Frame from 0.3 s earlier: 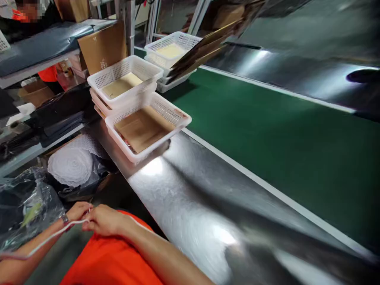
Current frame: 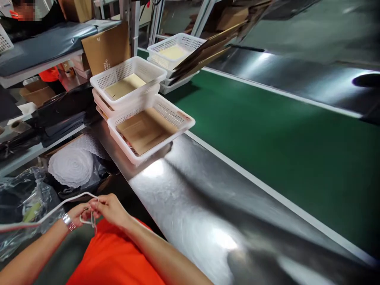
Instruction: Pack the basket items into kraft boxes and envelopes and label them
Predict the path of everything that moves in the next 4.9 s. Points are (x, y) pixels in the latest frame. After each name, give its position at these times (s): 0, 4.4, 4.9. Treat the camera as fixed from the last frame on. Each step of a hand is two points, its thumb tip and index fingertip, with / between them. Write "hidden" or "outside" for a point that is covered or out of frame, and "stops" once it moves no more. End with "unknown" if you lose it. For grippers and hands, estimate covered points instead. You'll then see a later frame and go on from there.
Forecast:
white plastic basket: (151, 128) (160, 153) (164, 152)
small kraft cardboard box: (146, 130) (224, 137) (210, 187)
left hand: (96, 205)/(93, 208) (143, 174)/(150, 169) (159, 188)/(161, 189)
right hand: (88, 201)/(88, 210) (243, 182)/(239, 164) unknown

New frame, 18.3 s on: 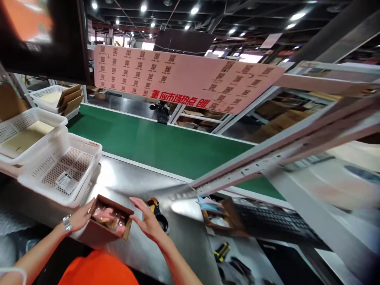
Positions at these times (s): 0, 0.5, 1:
left hand: (95, 214)/(99, 203) (106, 227)/(104, 211) (106, 210)/(100, 196)
right hand: (127, 218)/(125, 202) (119, 213)/(117, 210) (125, 219)/(125, 210)

